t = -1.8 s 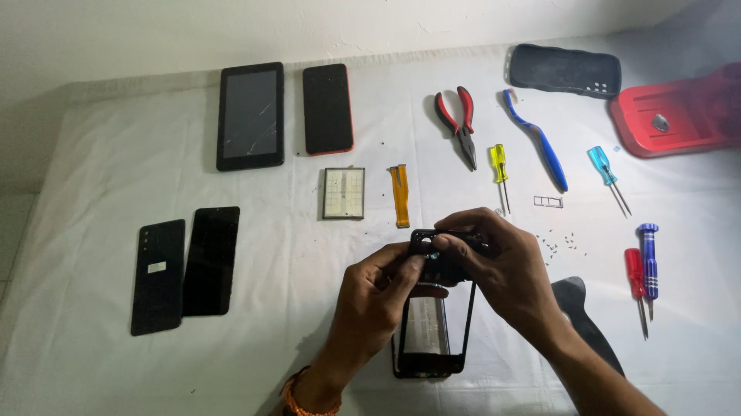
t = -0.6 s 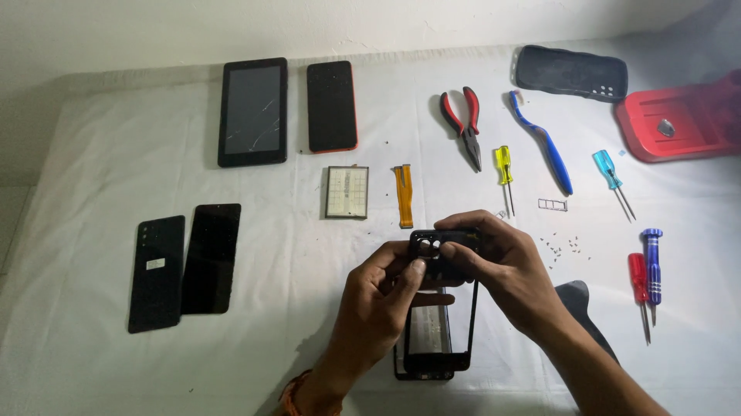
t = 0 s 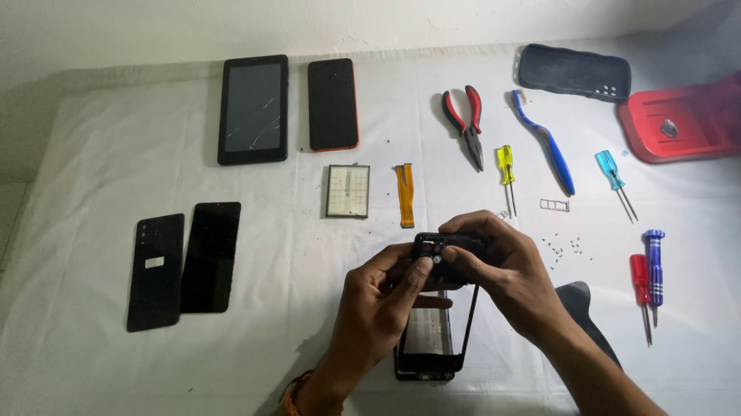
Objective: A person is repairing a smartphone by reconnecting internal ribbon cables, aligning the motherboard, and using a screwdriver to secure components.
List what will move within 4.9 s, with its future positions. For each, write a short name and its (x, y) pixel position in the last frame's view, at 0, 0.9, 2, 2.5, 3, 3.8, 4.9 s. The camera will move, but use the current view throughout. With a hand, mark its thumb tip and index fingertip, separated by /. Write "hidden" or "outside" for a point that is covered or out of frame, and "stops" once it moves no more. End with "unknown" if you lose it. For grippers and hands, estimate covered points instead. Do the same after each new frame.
black phone midframe: (440, 300) (442, 302) (445, 303) (427, 294) (421, 295) (442, 298) (447, 295)
small black camera lens bracket: (431, 251) (432, 254) (431, 256) (410, 243) (403, 239) (423, 256) (424, 253)
left hand: (428, 264)/(441, 248) (425, 261)/(444, 251) (421, 261)/(438, 244) (402, 243)/(418, 234) (395, 237)/(411, 237) (415, 259)/(431, 249) (417, 261)/(425, 261)
right hand: (446, 251)/(442, 236) (445, 254)/(444, 242) (443, 252)/(441, 239) (448, 234)/(433, 224) (446, 236)/(430, 225) (437, 260)/(439, 253) (436, 257)/(447, 264)

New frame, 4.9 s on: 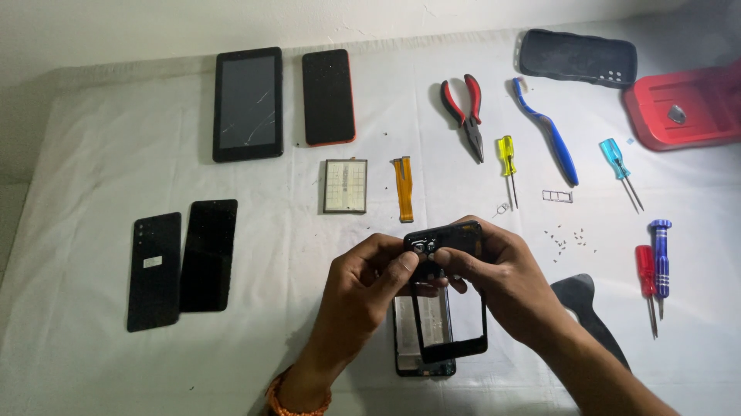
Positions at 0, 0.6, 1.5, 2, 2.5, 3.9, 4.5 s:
black phone midframe: (447, 291) (438, 298) (445, 305) (443, 293) (492, 246) (419, 312) (423, 308)
small black camera lens bracket: (423, 248) (417, 245) (382, 224) (382, 226) hidden (402, 260) (402, 260)
left hand: (415, 258)/(424, 257) (407, 250)/(399, 226) (374, 236)/(375, 211) (373, 233)/(375, 211) (400, 262)/(402, 247) (389, 264)/(393, 246) (390, 265)/(391, 250)
right hand: (435, 252)/(447, 260) (429, 252)/(432, 251) (450, 231)/(443, 246) (455, 224)/(445, 238) (524, 186)/(517, 188) (427, 258)/(423, 241) (430, 256)/(425, 241)

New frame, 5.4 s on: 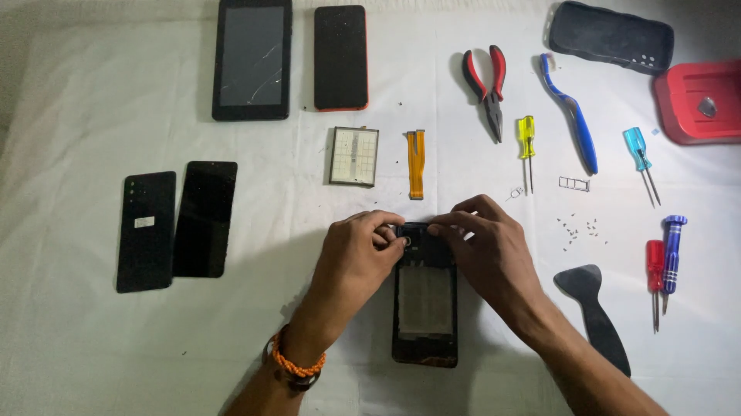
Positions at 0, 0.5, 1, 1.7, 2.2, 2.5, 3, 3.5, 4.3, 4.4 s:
black phone midframe: (426, 292) (428, 291) (424, 289) (426, 288) (427, 287) (426, 289) (393, 294) (306, 273) stops
left hand: (402, 240)/(402, 225) (398, 236)/(403, 225) (393, 238)/(399, 221) (395, 238)/(402, 222) (396, 246)/(399, 224) (394, 238)/(403, 222) (365, 230)/(373, 215) (285, 216)/(289, 206) (392, 252)/(393, 226) (410, 259)/(405, 230)
right hand: (441, 229)/(435, 221) (439, 224)/(434, 220) (437, 221)/(434, 218) (448, 229)/(444, 218) (450, 231)/(448, 221) (449, 229)/(449, 217) (439, 221)/(433, 218) (416, 255)/(416, 227) stops

